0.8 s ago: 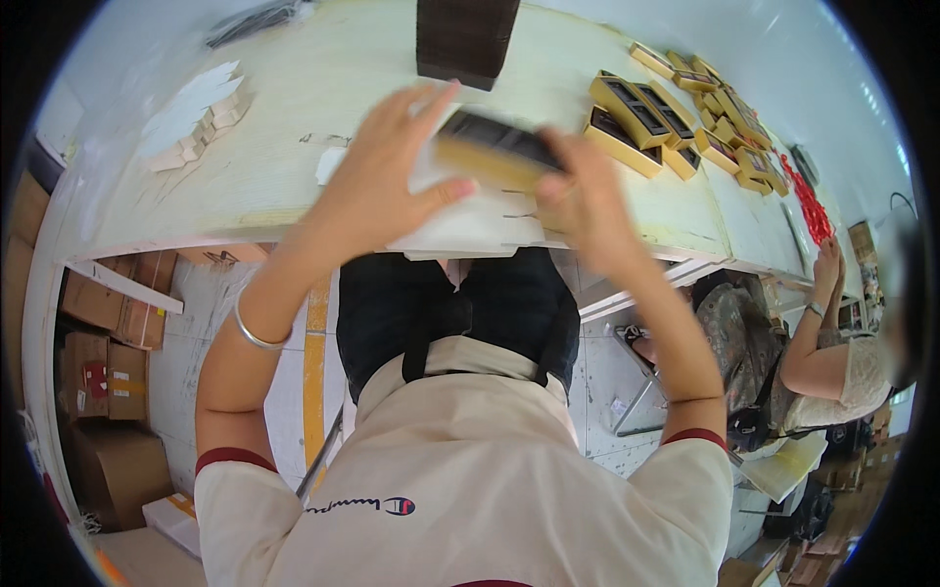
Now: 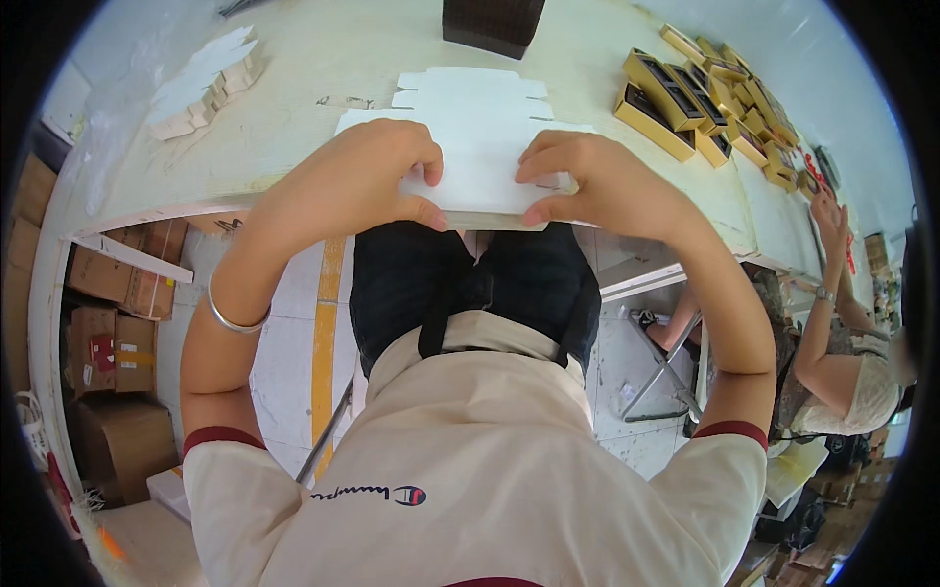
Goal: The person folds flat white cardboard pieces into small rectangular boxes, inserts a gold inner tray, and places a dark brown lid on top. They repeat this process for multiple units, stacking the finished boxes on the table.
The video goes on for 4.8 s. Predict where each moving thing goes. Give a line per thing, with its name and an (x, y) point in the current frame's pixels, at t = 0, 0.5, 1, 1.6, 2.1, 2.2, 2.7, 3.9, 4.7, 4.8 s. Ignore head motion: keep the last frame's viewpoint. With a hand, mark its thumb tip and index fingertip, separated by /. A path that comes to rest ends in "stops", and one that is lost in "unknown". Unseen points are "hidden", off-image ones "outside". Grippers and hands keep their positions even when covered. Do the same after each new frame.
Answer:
white and gold cardboard box blank: (473, 147) (468, 137) (465, 130) (501, 48) (460, 156) (462, 165) (467, 141) (458, 150) (475, 155) (472, 151)
left hand: (429, 214)/(420, 180) (457, 157)/(445, 146) (448, 179)/(444, 168) (483, 109)/(468, 101) (442, 122)/(430, 114) (467, 130)/(451, 112) (456, 193)/(450, 171) (417, 123)/(448, 99) (438, 223)/(462, 160) (435, 220)/(458, 165)
right hand: (532, 216)/(532, 184) (527, 150)/(531, 142) (514, 178)/(506, 162) (536, 67)/(538, 68) (563, 216)/(557, 176) (555, 211)/(547, 185) (497, 155)/(506, 148) (460, 199)/(469, 180) (525, 189)/(511, 166) (507, 195)/(503, 174)

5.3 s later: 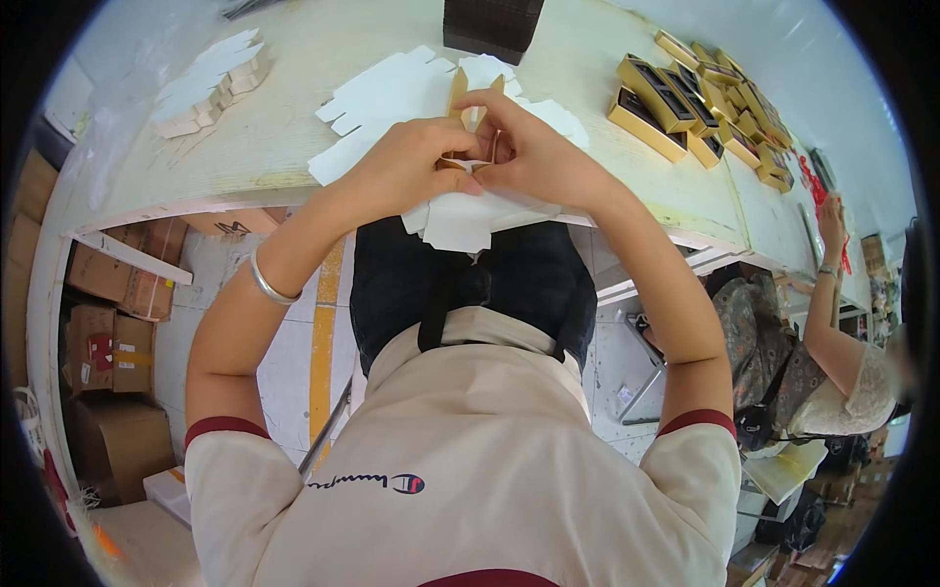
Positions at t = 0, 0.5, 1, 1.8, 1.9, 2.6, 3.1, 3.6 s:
white and gold cardboard box blank: (473, 154) (469, 130) (470, 117) (527, 130) (488, 127) (465, 152) (477, 169) (477, 167)
left hand: (476, 186)/(460, 169) (474, 137)/(464, 148) (478, 161)/(467, 147) (471, 167)/(456, 149) (434, 154)/(423, 140) (406, 194)/(437, 175) (418, 197)/(444, 178) (422, 200)/(443, 180)
right hand: (473, 184)/(455, 121) (488, 175)/(493, 149) (482, 168)/(479, 153) (496, 172)/(494, 154) (539, 162)/(531, 136) (511, 122)/(500, 92) (477, 107)/(473, 94) (465, 113)/(471, 102)

